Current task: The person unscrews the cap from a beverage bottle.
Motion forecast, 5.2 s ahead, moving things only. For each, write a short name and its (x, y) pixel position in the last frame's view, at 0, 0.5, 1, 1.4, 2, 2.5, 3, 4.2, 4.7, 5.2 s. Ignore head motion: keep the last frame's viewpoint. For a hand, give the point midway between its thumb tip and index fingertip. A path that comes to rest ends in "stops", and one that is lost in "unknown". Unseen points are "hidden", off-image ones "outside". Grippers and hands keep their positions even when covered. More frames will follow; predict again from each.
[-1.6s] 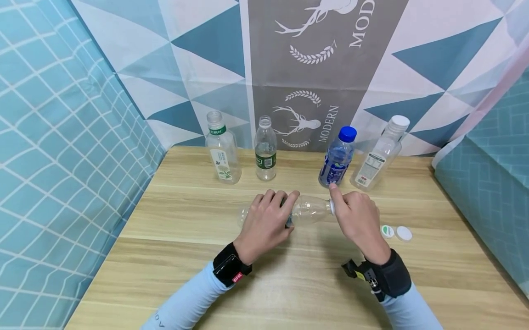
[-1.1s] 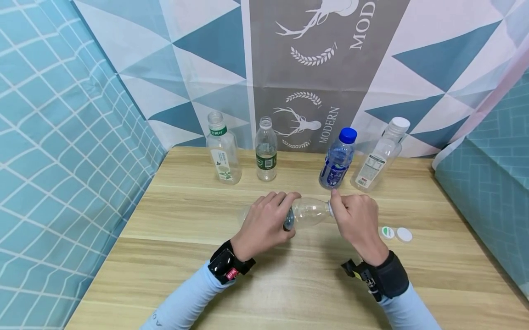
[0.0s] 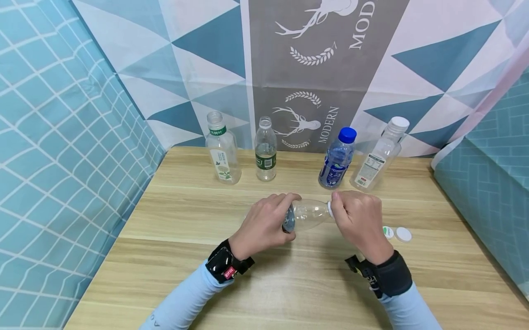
clear water bottle with dark green label: (288, 216) (284, 210) (286, 209) (290, 208) (293, 212) (291, 210) (283, 200) (305, 152) stops
white cap with green logo: (334, 205) (334, 202) (332, 195) (378, 211) (391, 243) (394, 247) stops
left hand: (292, 216) (287, 207) (286, 207) (291, 209) (293, 212) (292, 210) (284, 202) (304, 148) (331, 179) (337, 157)
right hand: (339, 207) (337, 200) (328, 195) (373, 211) (389, 250) (382, 230) (332, 204) (346, 202) (369, 194) (373, 194)

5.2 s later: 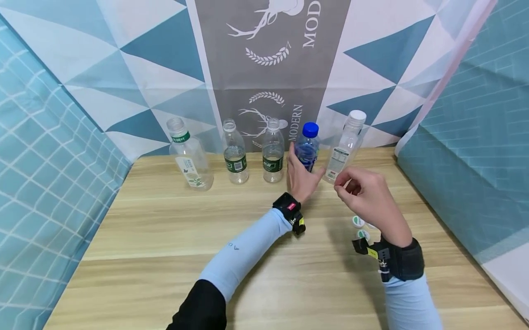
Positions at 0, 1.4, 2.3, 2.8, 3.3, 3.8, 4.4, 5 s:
plastic bottle with blue label: (307, 154) (273, 213) (263, 217) (262, 220) (261, 215) (260, 214) (260, 215) (261, 219)
blue bottle cap: (310, 129) (302, 189) (302, 206) (300, 211) (303, 206) (299, 205) (302, 207) (297, 206)
left hand: (304, 154) (272, 215) (266, 216) (265, 222) (264, 215) (263, 214) (263, 215) (264, 218)
right hand: (335, 188) (297, 190) (306, 205) (304, 211) (302, 201) (302, 203) (300, 202) (297, 204)

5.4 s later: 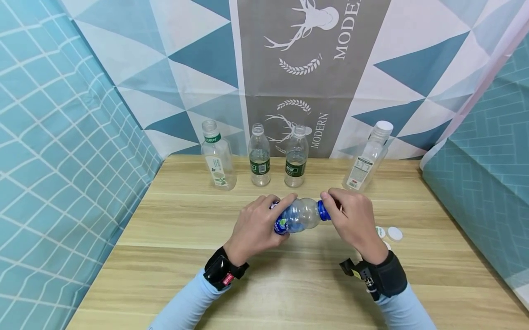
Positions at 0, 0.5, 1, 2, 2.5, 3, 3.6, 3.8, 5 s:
plastic bottle with blue label: (285, 216) (285, 214) (285, 217) (286, 216) (283, 214) (288, 219) (292, 218) (291, 218) (277, 203)
blue bottle cap: (325, 210) (324, 207) (322, 206) (323, 204) (323, 203) (334, 203) (411, 242) (407, 248) hidden
left hand: (289, 217) (286, 214) (285, 216) (286, 216) (285, 213) (290, 220) (292, 220) (291, 219) (274, 204)
right hand: (324, 205) (322, 208) (319, 204) (319, 200) (319, 204) (331, 205) (405, 243) (405, 251) (325, 210)

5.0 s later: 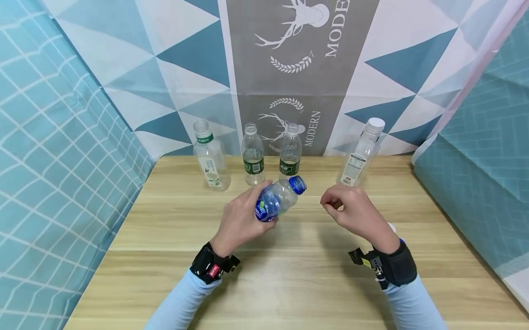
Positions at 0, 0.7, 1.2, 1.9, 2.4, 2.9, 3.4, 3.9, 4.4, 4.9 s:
plastic bottle with blue label: (272, 203) (315, 176) (325, 157) (323, 162) stops
tall clear bottle with white label: (359, 158) (359, 158) (359, 158) (359, 158) (359, 158) (362, 157) (361, 187) (311, 216) (295, 213) (291, 210)
plain white bottle cap: (375, 125) (375, 125) (375, 125) (375, 125) (375, 125) (375, 125) (382, 154) (351, 193) hidden hidden
left hand: (269, 203) (315, 175) (322, 158) (335, 172) (361, 162) (361, 151) (359, 185) (312, 216) (302, 214) (298, 211)
right hand: (320, 207) (355, 194) (360, 192) (370, 189) (387, 187) (384, 188) (388, 186) (353, 187) (343, 201) (345, 198)

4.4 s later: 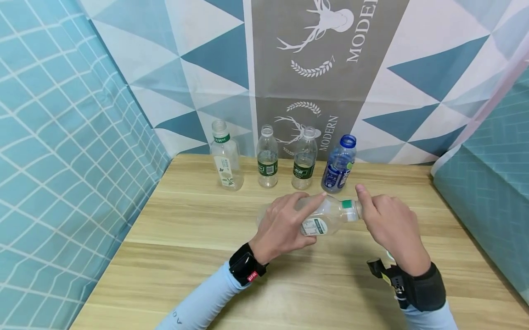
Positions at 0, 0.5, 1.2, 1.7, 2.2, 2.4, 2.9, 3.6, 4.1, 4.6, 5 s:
tall clear bottle with white label: (311, 216) (307, 212) (303, 212) stops
left hand: (318, 218) (314, 215) (309, 215) stops
right hand: (361, 207) (363, 204) (353, 204) (356, 204) (354, 200) (354, 201) (348, 201) (351, 202) (349, 202) (353, 198) (352, 198)

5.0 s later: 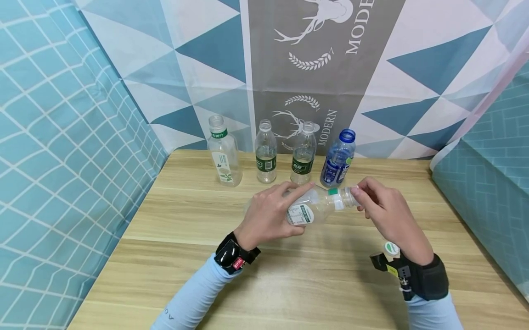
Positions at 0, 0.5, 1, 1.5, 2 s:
tall clear bottle with white label: (302, 207) (302, 207) (301, 203) (301, 201) (285, 189)
plain white bottle cap: (354, 195) (355, 195) (369, 199) (366, 225) (366, 228)
left hand: (306, 209) (307, 208) (305, 202) (304, 200) (283, 190)
right hand: (351, 194) (350, 197) (362, 201) (360, 228) (357, 216)

